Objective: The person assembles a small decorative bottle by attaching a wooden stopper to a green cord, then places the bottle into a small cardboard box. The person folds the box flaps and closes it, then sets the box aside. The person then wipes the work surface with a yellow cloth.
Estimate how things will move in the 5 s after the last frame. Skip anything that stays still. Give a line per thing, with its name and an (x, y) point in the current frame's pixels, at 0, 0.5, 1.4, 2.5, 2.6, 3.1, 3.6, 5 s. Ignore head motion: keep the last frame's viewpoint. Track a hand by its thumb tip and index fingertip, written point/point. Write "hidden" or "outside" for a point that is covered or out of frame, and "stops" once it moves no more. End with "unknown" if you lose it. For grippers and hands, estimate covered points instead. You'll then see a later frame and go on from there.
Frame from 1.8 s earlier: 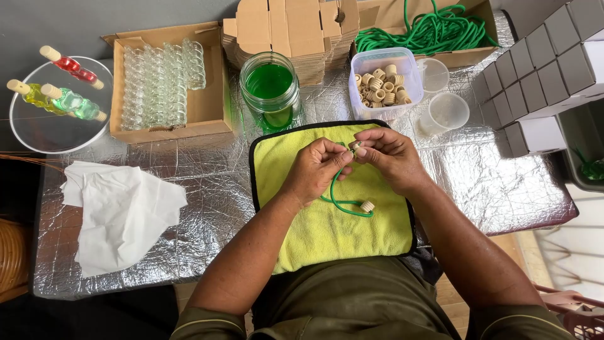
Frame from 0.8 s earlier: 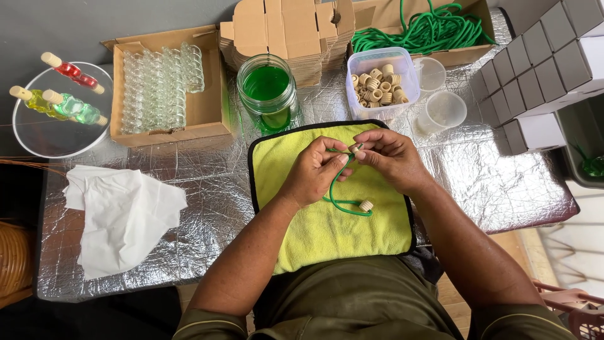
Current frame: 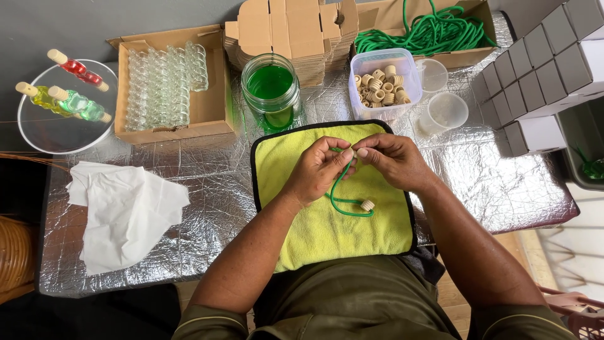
green cord: (333, 195) (334, 192) (352, 139) (367, 110) (367, 110) (374, 100) (376, 98) (376, 123)
wooden bottle cap: (367, 205) (367, 205) hidden (349, 177) (348, 176) (350, 171) (350, 169) hidden
left hand: (351, 153)/(348, 147) (347, 146)/(351, 157) (345, 147)/(351, 153) (351, 154)/(350, 163) (351, 155)/(349, 162) (351, 156)/(351, 162) (352, 157)/(350, 161) (354, 162)/(350, 128)
right hand: (349, 154)/(344, 151) (352, 148)/(349, 146) (366, 87)/(364, 88) (390, 42)/(391, 48) (392, 40)/(393, 46) (399, 30)/(404, 38) (408, 24)/(411, 32) (354, 172)/(352, 158)

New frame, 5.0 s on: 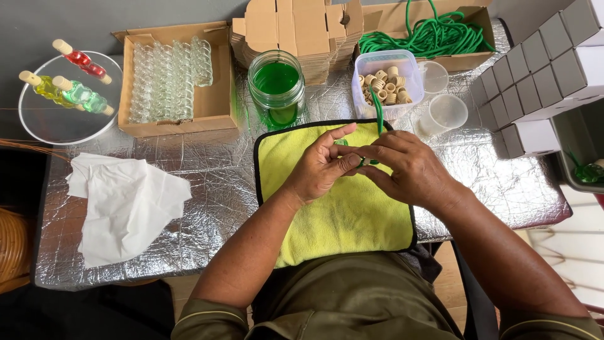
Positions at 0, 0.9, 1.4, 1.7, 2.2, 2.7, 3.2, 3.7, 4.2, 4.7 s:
green cord: (380, 121) (371, 158) (369, 158) (370, 158) (373, 161) (371, 164) stops
left hand: (357, 158)/(354, 126) (346, 151)/(336, 142) (346, 151)/(342, 147) (348, 148)/(348, 144) (351, 150)/(354, 142) (353, 157)/(340, 141) (351, 160)/(336, 151) (354, 153)/(338, 138) (357, 161)/(340, 151) (340, 143)/(339, 144)
right hand: (358, 168)/(356, 154) (358, 140)/(357, 124) (351, 131)/(343, 120) (351, 132)/(343, 124) (355, 133)/(349, 124) (352, 137)/(348, 128) (350, 140)/(344, 131) (355, 136)/(348, 128) (352, 138)/(344, 130) (354, 141)/(348, 131)

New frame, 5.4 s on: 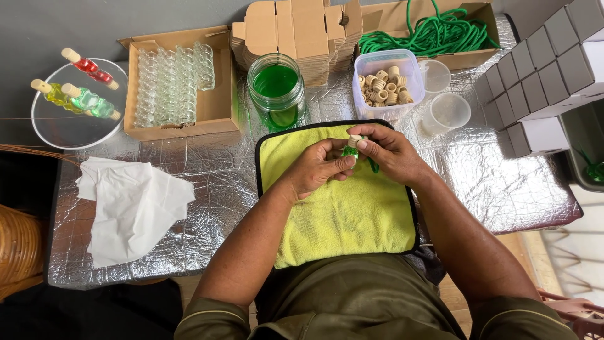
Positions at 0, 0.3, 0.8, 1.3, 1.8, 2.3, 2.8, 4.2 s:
green cord: (374, 165) (374, 165) (375, 166) (376, 166) (379, 164) (382, 156) (386, 157) (374, 140)
wooden bottle cap: (355, 141) (349, 148) (351, 144) (353, 142) (359, 144) (358, 148) (363, 152) (339, 136)
small glass bottle of green liquid: (349, 154) (341, 158) (344, 160) (347, 155) (353, 160) (351, 156) (352, 157) (339, 146)
left hand: (356, 159)/(354, 147) (360, 163)/(344, 158) (340, 144)/(340, 152) (349, 157)/(338, 155) (348, 159)/(356, 146) (354, 166)/(356, 144) (355, 170)/(359, 147) (346, 151)/(335, 134)
right hand: (358, 142)/(349, 132) (350, 148)/(341, 138) (353, 147)/(344, 138) (359, 145)/(347, 134) (361, 147)/(349, 135) (357, 165)/(350, 138) (357, 162)/(355, 143) (372, 148)/(363, 132)

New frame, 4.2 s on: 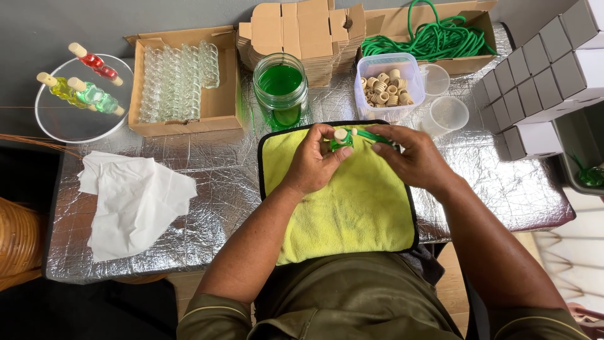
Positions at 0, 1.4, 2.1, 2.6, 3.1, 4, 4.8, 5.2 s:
green cord: (376, 139) (362, 144) (397, 150) (378, 140) (368, 133) stops
wooden bottle cap: (341, 135) (346, 142) (339, 106) (339, 99) stops
small wooden bead: (355, 131) hidden hidden hidden (351, 101) stops
small glass bottle of green liquid: (341, 144) (341, 148) (335, 113) stops
die-cut cardboard box blank: (297, 30) (297, 30) (297, 30) (297, 30) (297, 30) (296, 27) (288, 11) (320, 24)
left hand: (348, 149)/(337, 134) (345, 157)/(349, 115) (339, 167)/(328, 136) (336, 172)/(332, 152) (240, 35)/(233, 19) (242, 27)/(237, 14) (236, 12)/(236, 6) (230, 18)/(232, 9)
right hand: (373, 147)/(365, 131) (354, 147)/(344, 129) (339, 113)/(340, 102) (336, 112)/(336, 94) (325, 65)/(323, 40) (327, 58)/(326, 39) (315, 15)/(313, 18) (358, 28)/(354, 30)

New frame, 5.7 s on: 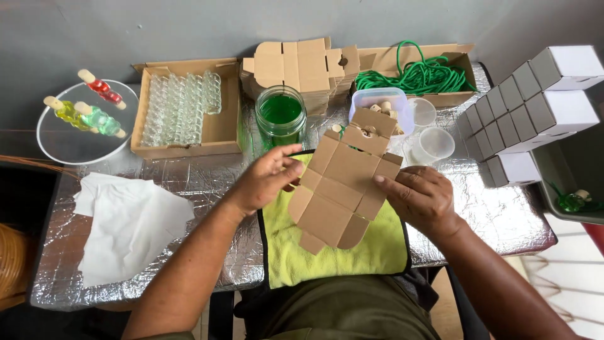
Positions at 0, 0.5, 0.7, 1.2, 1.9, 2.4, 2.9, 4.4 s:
die-cut cardboard box blank: (344, 184) (333, 199) (334, 202) stops
left hand: (299, 166)/(298, 147) (302, 194)/(300, 154) (302, 193)/(306, 163) (303, 196)/(309, 175) (307, 193)/(315, 175) (319, 191)/(322, 175) stops
right hand: (388, 180)/(375, 179) (369, 193)/(355, 184) (371, 193)/(357, 185) (356, 203)/(352, 184) (345, 209)/(340, 196) (345, 209)/(340, 195) (362, 189)/(359, 167) (360, 179)/(353, 176)

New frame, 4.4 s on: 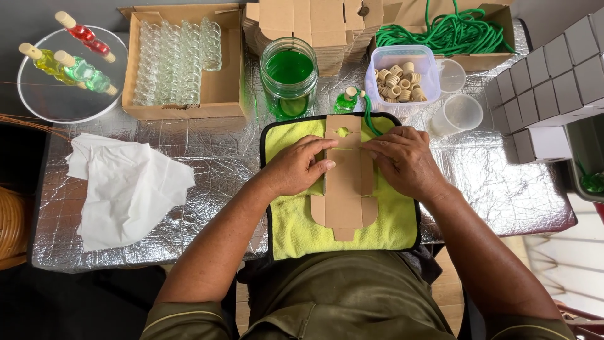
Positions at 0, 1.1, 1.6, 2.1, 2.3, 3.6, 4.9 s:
left hand: (330, 160)/(333, 142) (328, 164)/(331, 142) (327, 163)/(331, 140) (326, 162)/(327, 137) (328, 163)/(329, 142) (329, 163)/(331, 152) (330, 165)/(330, 156)
right hand: (374, 151)/(366, 147) (364, 153)/(363, 122) (363, 153)/(361, 123) (359, 154)/(357, 142) (365, 151)/(361, 142) (349, 153)/(355, 147) (333, 150)/(341, 147)

